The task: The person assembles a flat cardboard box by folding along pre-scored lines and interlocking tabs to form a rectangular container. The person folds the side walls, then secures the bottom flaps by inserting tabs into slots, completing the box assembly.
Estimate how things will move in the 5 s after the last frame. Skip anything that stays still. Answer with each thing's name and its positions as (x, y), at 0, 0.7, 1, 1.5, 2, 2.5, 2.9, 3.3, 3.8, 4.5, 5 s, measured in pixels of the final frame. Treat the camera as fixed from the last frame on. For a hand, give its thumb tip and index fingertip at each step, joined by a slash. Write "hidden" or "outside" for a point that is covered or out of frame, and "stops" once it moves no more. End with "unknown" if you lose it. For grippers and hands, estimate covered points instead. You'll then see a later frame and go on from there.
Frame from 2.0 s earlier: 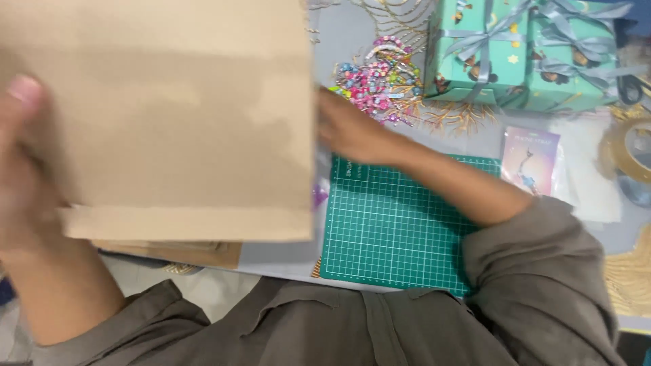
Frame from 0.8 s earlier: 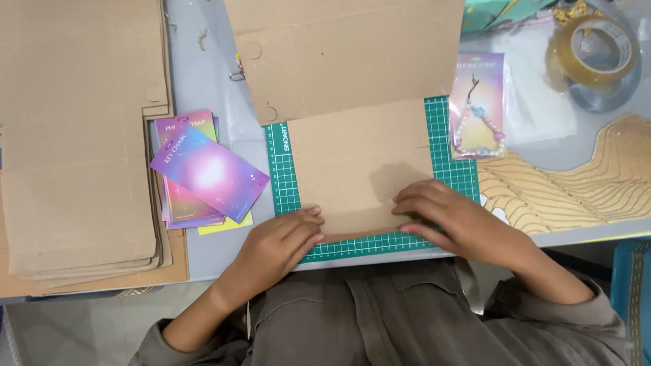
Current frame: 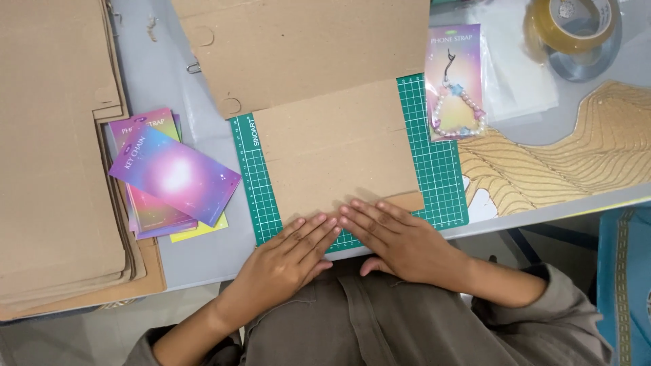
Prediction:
brown cardboard box blank: (323, 97) (319, 69) (320, 71) (322, 68) (323, 66) (317, 127) (323, 121) (321, 109) (317, 103) stops
left hand: (334, 262)/(339, 226) (349, 247)/(330, 194) (358, 241)/(338, 192) (309, 242)/(296, 195) (307, 206)/(302, 185) (280, 175)/(278, 156) (282, 154)/(278, 147) (338, 205)/(333, 151) (327, 192)/(320, 143) stops
right hand: (356, 273)/(341, 219) (343, 268)/(346, 180) (364, 252)/(384, 169) (357, 250)/(382, 169) (371, 190)/(346, 173) (390, 154)/(378, 142) (362, 135)/(363, 129) (359, 126)/(350, 95) (340, 265)/(331, 177) (345, 257)/(346, 173) (343, 261)/(340, 179)

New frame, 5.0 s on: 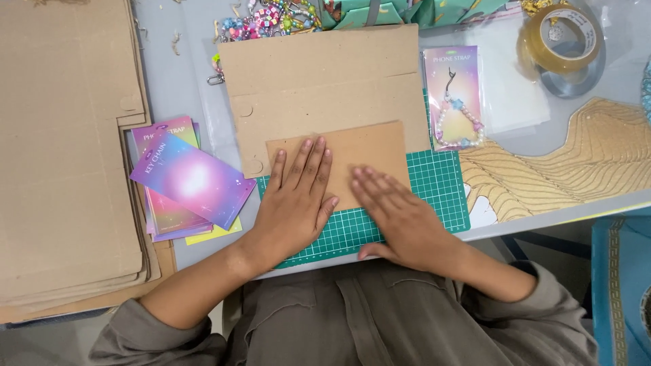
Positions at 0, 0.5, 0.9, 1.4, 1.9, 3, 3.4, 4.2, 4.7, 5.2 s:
brown cardboard box blank: (325, 116) (329, 128) (325, 162) (321, 166) (345, 145) (356, 147) (354, 148) (356, 142) stops
left hand: (337, 199)/(331, 153) (312, 188)/(303, 136) (291, 296)/(276, 278) (310, 292)/(328, 295) (231, 258)/(249, 267) (296, 240)/(290, 208) (340, 244)/(335, 203) (257, 259)/(272, 214) (242, 230)/(247, 219) (255, 231)/(257, 218)
right hand: (352, 264)/(349, 186) (394, 174)/(406, 125) (420, 189)/(416, 149) (414, 66)/(410, 36) (515, 92)/(528, 76) (351, 215)/(344, 190) (344, 204)/(335, 184) (320, 237)/(307, 205) (313, 207)/(307, 198) (307, 225)/(295, 205)

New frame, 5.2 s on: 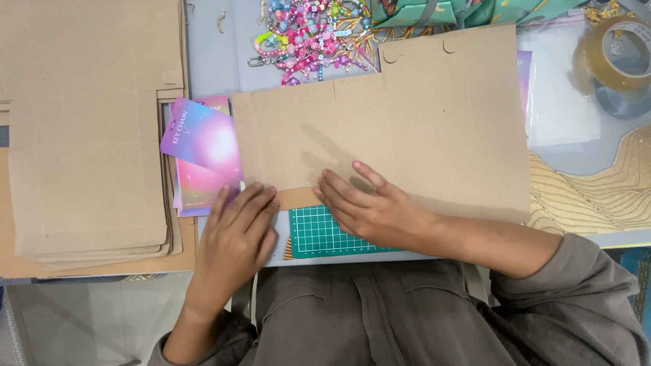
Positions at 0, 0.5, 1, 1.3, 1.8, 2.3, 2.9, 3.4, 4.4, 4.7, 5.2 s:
brown cardboard box blank: (389, 134) (388, 139) (387, 147) (389, 144) (391, 150) (390, 146) (389, 147) (392, 148) (353, 156) (343, 151) (341, 153)
left hand: (277, 217)/(280, 205) (308, 243)/(293, 190) (280, 156)/(262, 109) (296, 141)/(284, 85) (322, 169)/(319, 123) (330, 176)/(323, 123) (321, 165)/(296, 113) (321, 157)/(317, 106) (318, 193)/(337, 154) (381, 269)/(396, 223) (420, 277)/(427, 221)
right hand: (329, 218)/(319, 196) (342, 229)/(315, 194) (379, 148)/(371, 93) (363, 125)/(366, 81) (355, 140)/(345, 95) (343, 173)/(332, 112) (341, 179)/(330, 114) (418, 111)/(412, 62) (436, 176)/(431, 143) (409, 185)/(406, 149) (388, 153)/(413, 94)

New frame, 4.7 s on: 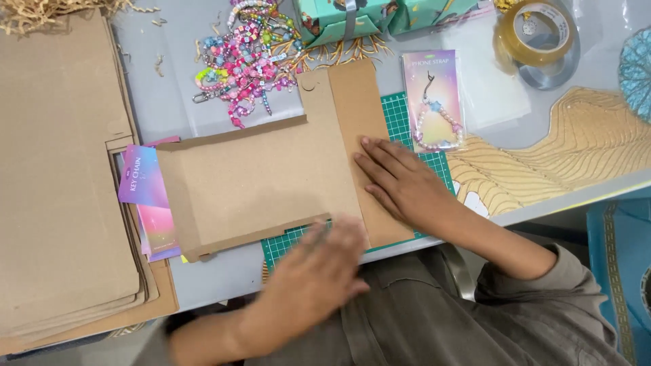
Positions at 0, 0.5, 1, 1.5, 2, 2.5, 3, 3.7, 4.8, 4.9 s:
brown cardboard box blank: (300, 168) (299, 169) (290, 157) (287, 155) (291, 157) (290, 155) (286, 160) (322, 164) (314, 163) (314, 163)
left hand: (353, 274)/(358, 226) (396, 272)/(393, 218) (404, 255)/(394, 198) (403, 259)/(393, 198) (397, 252)/(394, 205) (398, 248)/(402, 202) (385, 267)/(377, 231) (352, 250)/(351, 209) (378, 235)/(369, 195) (378, 235)/(365, 195)
right hand: (368, 187)/(357, 155) (343, 161)/(355, 103) (347, 143)/(357, 91) (340, 161)/(343, 103) (353, 214)/(350, 150) (338, 150)/(345, 91) (373, 207)/(346, 177) (452, 203)/(433, 193) (385, 232)/(367, 177) (382, 241)/(365, 183)

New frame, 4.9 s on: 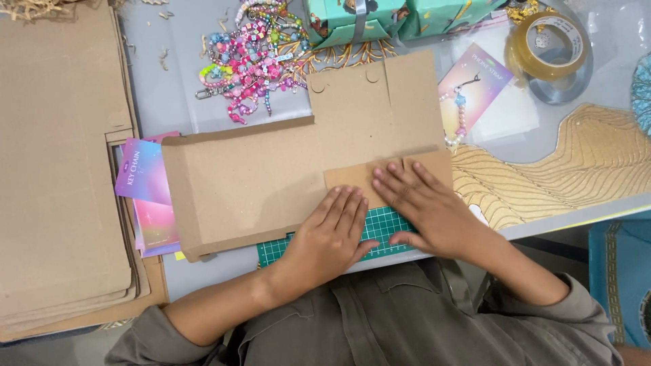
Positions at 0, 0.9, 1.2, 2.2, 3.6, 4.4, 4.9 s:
brown cardboard box blank: (317, 166) (319, 167) (328, 168) (321, 182) (316, 180) stops
packaged beaded phone strap: (471, 89) (471, 89) (471, 89) (471, 89) (471, 89) (491, 92) (503, 94)
left hand: (378, 243)/(368, 201) (377, 255)/(369, 204) (336, 198)/(321, 172) (351, 187)/(348, 146) (351, 187)/(357, 144) (347, 182)/(359, 139) (350, 180)/(358, 135)
right hand: (382, 248)/(368, 189) (403, 135)/(405, 102) (380, 121)/(383, 51) (370, 159)/(363, 141) (396, 132)/(402, 117) (463, 131)/(453, 72) (473, 122)/(470, 86)

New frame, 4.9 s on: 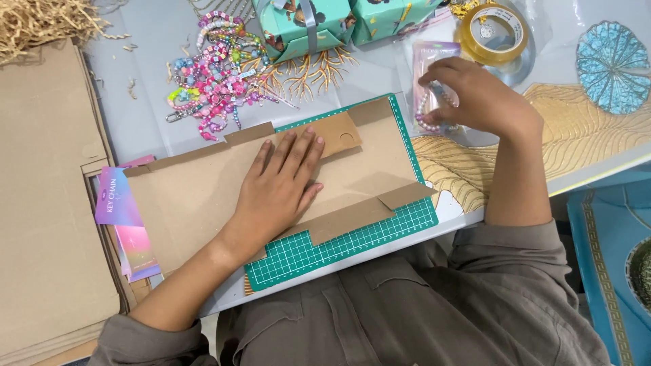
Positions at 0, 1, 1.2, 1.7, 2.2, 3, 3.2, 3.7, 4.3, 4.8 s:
brown cardboard box blank: (285, 185) (289, 178) (297, 177) (305, 163) (276, 148) (287, 149) (289, 148) (292, 158) (263, 166) (246, 176)
packaged beaded phone strap: (433, 86) (404, 138) stops
left hand: (322, 184)/(321, 140) (185, 163)/(172, 133) (166, 166)/(167, 172) (196, 232)/(208, 192) (276, 289)/(260, 250) (263, 287)/(269, 258) (257, 288)/(268, 264) (243, 293)/(253, 268) (80, 207)/(109, 191) (296, 283)/(280, 233)
right hand: (430, 115)/(422, 82) (391, 111)/(401, 80) (395, 84)/(401, 83) (349, 41)/(340, 28) (305, 77)/(282, 65) (376, 266)/(356, 243) (382, 275)/(352, 245) (353, 137)/(350, 143) (331, 218)/(310, 224) (319, 235)/(301, 223)

